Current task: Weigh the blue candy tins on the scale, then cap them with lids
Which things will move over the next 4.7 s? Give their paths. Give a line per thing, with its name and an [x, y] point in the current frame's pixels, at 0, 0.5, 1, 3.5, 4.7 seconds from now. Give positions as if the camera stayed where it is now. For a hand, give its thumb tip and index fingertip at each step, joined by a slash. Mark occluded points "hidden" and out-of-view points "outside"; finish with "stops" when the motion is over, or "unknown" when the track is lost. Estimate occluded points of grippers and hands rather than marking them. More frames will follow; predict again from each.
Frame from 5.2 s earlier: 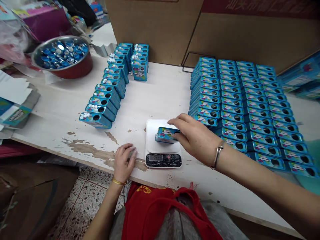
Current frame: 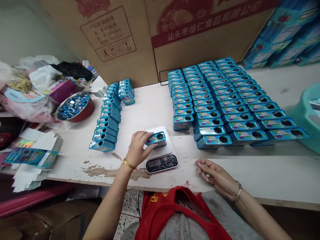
blue candy tin: [156, 139] [184, 129] stops
left hand: [156, 145]/[155, 134] [146, 139]/[145, 130] [157, 145]/[154, 130] [153, 160]/[153, 151] [134, 164]/[132, 157]

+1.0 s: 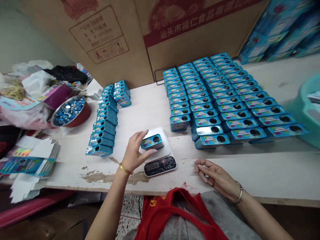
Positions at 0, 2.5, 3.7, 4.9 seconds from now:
left hand: [154, 149]/[150, 134] [150, 165]/[149, 157] [132, 169]/[130, 162] [132, 170]/[132, 165]

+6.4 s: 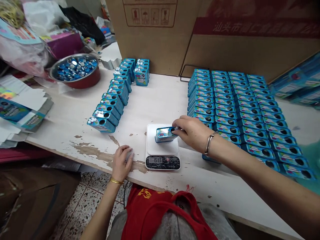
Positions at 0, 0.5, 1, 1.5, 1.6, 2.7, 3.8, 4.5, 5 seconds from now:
blue candy tin: [166, 134] [168, 134] [168, 134] [171, 136] [175, 141] [168, 134] [181, 141] [196, 141] [196, 141]
small white candies: [226, 128] [199, 131] [190, 156] [185, 151] [186, 151] hidden [196, 158] [194, 155] [198, 164]
left hand: [132, 154]/[133, 150] [133, 154]/[133, 149] [135, 151]/[134, 145] [171, 141]/[171, 130] [171, 143]/[175, 134] [169, 145]/[175, 144] [178, 145]/[188, 134] [172, 99]/[169, 86] [144, 76]/[144, 75]
right hand: [174, 130]/[172, 130] [197, 124]/[192, 128] [189, 149]/[185, 151] [187, 141]/[180, 144] [189, 140]/[182, 143] [181, 142]/[177, 144] [196, 150]/[190, 149] [194, 149]/[192, 152] unknown

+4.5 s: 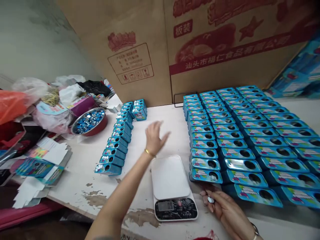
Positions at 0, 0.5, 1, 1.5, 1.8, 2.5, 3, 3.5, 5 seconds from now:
blue candy tin: [139, 113] [141, 115] [177, 175] [172, 179] [172, 179] [169, 177] [172, 175] stops
small white candies: [210, 199] [219, 213] [229, 228] outside [210, 210] hidden hidden hidden hidden
left hand: [169, 134]/[163, 123] [143, 116]/[143, 114] [180, 179]/[177, 175] [143, 193]/[141, 188] [147, 204]/[147, 198] [153, 196]/[154, 191] [147, 189]/[147, 184] [158, 188]/[159, 176] [212, 219]/[207, 203]

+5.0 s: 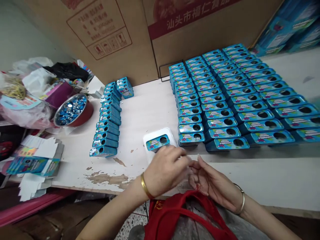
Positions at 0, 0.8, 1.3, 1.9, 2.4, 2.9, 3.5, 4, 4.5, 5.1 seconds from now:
blue candy tin: [158, 143] [199, 152] [196, 150] stops
blue candy tin: [126, 91] [126, 91] [121, 90] [155, 138] [159, 148] [159, 148] [164, 152] [154, 154] [157, 149] [157, 147]
small white candies: hidden hidden hidden hidden hidden hidden hidden hidden [175, 163] [187, 184]
left hand: [190, 169]/[187, 159] [201, 162]/[199, 145] [123, 91]/[122, 87] [156, 139]/[152, 140] [142, 151]/[137, 149] [140, 167]/[138, 161] [159, 153]/[161, 143] [151, 160]/[159, 157] [154, 154]/[154, 145] [136, 157]/[133, 149]
right hand: [195, 160]/[185, 167] [207, 169]/[202, 172] unknown

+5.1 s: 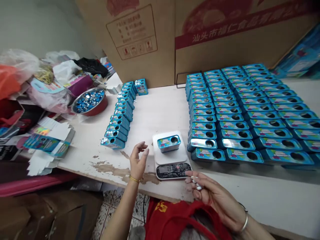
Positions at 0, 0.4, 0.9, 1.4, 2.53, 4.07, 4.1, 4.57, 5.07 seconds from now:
blue candy tin: [169, 143] [169, 143] [169, 143] [169, 143] [169, 143] [173, 82] stops
blue candy tin: [142, 87] [142, 87] [142, 87] [142, 87] [142, 87] [142, 87] [142, 87] [138, 86] [165, 127]
small white candies: [197, 183] [207, 197] [184, 141] [180, 135] hidden hidden hidden hidden hidden
left hand: [147, 150]/[144, 143] [146, 163]/[145, 159] [146, 162]/[145, 158] [146, 162]/[146, 158] [146, 162]/[147, 158] [173, 85]/[175, 77] [173, 84]/[176, 76] [140, 87]/[142, 85] [165, 126]/[164, 126]
right hand: [193, 180]/[189, 173] [201, 188]/[197, 184] [174, 145]/[174, 143] [171, 138]/[171, 137] [173, 137]/[168, 136] unknown

